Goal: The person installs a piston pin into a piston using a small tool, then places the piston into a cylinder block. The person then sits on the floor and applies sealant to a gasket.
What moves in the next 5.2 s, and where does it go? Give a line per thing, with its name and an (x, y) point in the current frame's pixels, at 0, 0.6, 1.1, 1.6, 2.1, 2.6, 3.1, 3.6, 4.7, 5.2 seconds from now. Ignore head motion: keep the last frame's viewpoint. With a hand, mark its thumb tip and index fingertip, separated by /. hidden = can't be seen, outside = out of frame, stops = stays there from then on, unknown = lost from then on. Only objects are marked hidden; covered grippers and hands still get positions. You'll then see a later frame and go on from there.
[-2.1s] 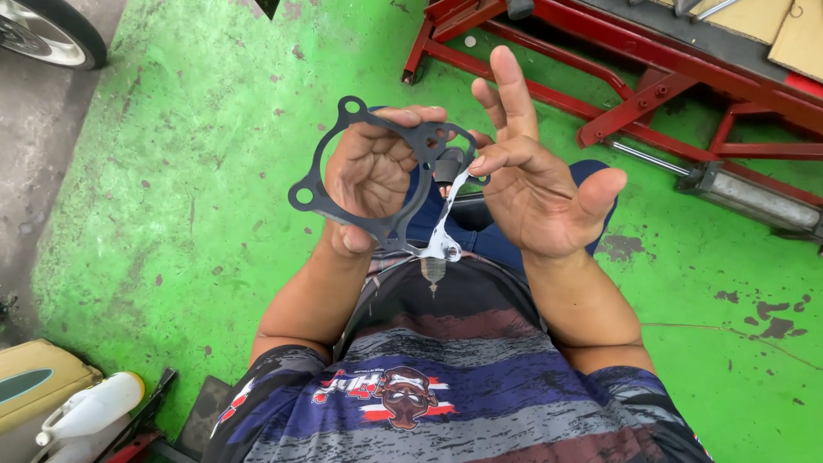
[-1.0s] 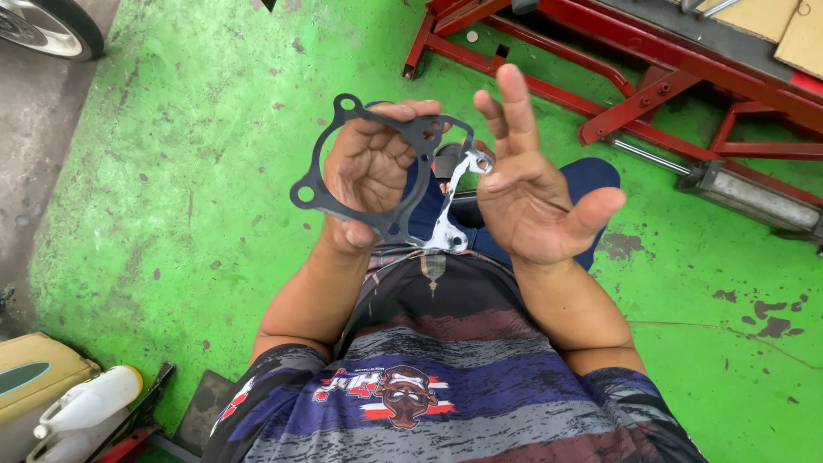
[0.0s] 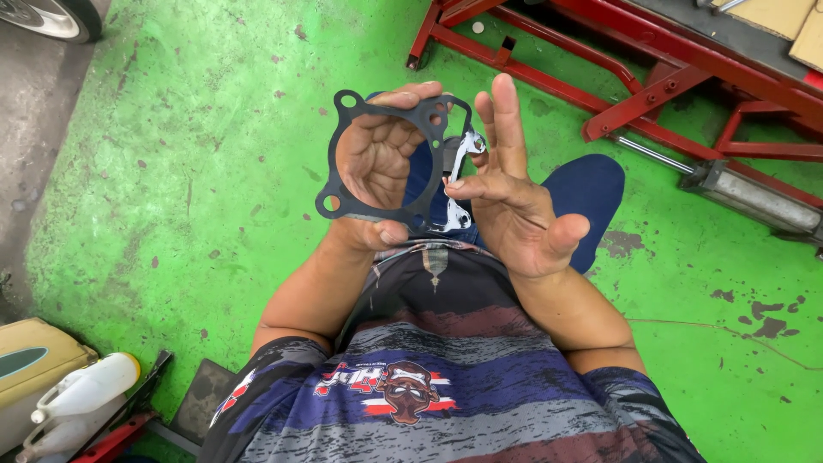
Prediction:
black cylinder gasket with white sealant: (401, 163) (396, 171) (389, 163) (394, 169) (398, 174) (391, 167) (394, 174) (403, 185) (385, 173) (385, 176)
left hand: (397, 238)/(411, 107) (391, 245)/(399, 116) (351, 210)/(416, 112) (370, 230)/(421, 120) (360, 221)/(427, 127) (350, 210)/(421, 118) (352, 207)/(428, 130) (344, 206)/(445, 146) (326, 193)/(428, 133) (336, 204)/(426, 133)
right hand: (581, 223)/(453, 199) (637, 190)/(484, 163) (611, 170)/(478, 179) (598, 200)/(470, 191) (609, 193)/(480, 172) (597, 208)/(471, 204) (607, 200)/(479, 180) (606, 210)/(479, 173) (554, 273)/(465, 182) (551, 264)/(458, 168)

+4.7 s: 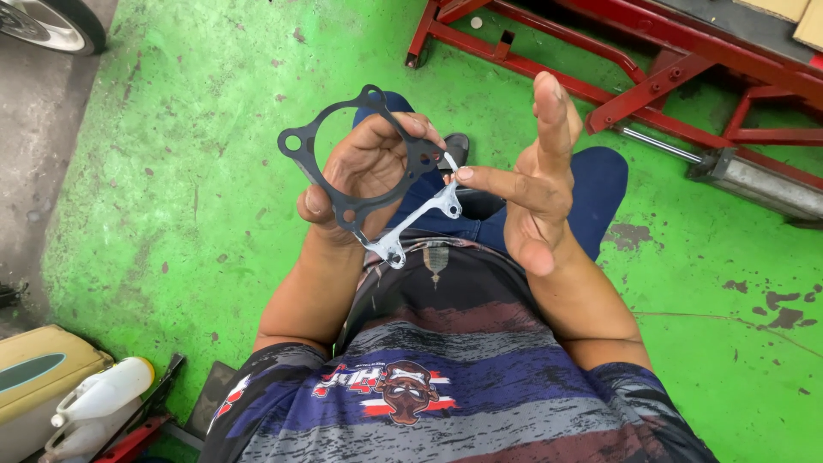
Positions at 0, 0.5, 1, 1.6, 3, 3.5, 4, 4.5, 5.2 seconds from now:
black cylinder gasket with white sealant: (375, 172) (375, 176) (367, 162) (362, 158) (366, 162) (352, 149) (344, 140) stops
left hand: (316, 195)/(418, 130) (326, 205)/(416, 131) (347, 219)/(394, 109) (368, 225)/(368, 99) (385, 220)/(351, 112) (386, 203)/(335, 111) (363, 187)/(326, 98) (363, 194)/(325, 98) (369, 192)/(332, 93)
right hand: (550, 267)/(459, 178) (546, 258)/(451, 164) (517, 275)/(434, 171) (510, 312)/(423, 205) outside outside outside outside (571, 17)/outside

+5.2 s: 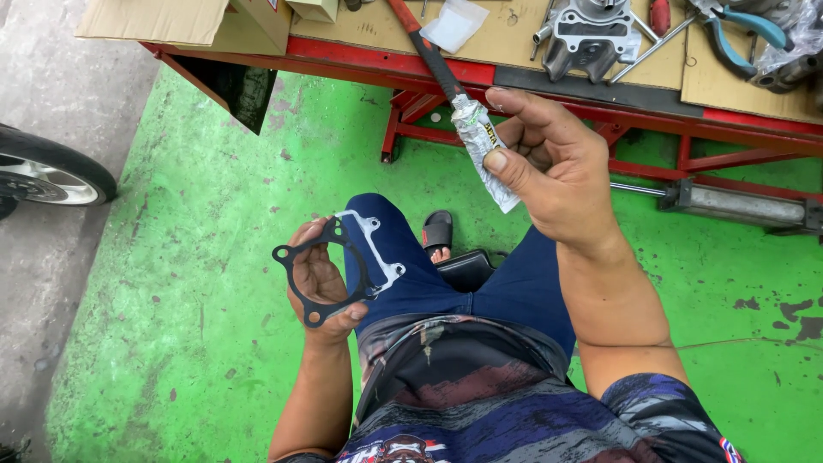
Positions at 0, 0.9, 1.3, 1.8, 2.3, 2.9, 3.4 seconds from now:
black cylinder gasket with white sealant: (337, 268) (338, 272) (313, 277) (284, 292) (326, 270) (350, 306) (365, 314)
crumpled silver sealant tube: (486, 153) (481, 147) (478, 42) (468, 65) (448, 107) stops
left hand: (360, 309)/(318, 233) (364, 311)/(320, 235) (327, 312)/(298, 236) (281, 340)/(265, 244) (350, 328)/(302, 222) (368, 381)/(323, 269) (388, 384)/(346, 275)
right hand: (486, 157)/(499, 97) (493, 140)/(494, 108) (501, 41)/(501, 20) (479, 23)/outside (465, 251)/(455, 190) (431, 272)/(397, 227) (417, 277)/(387, 241)

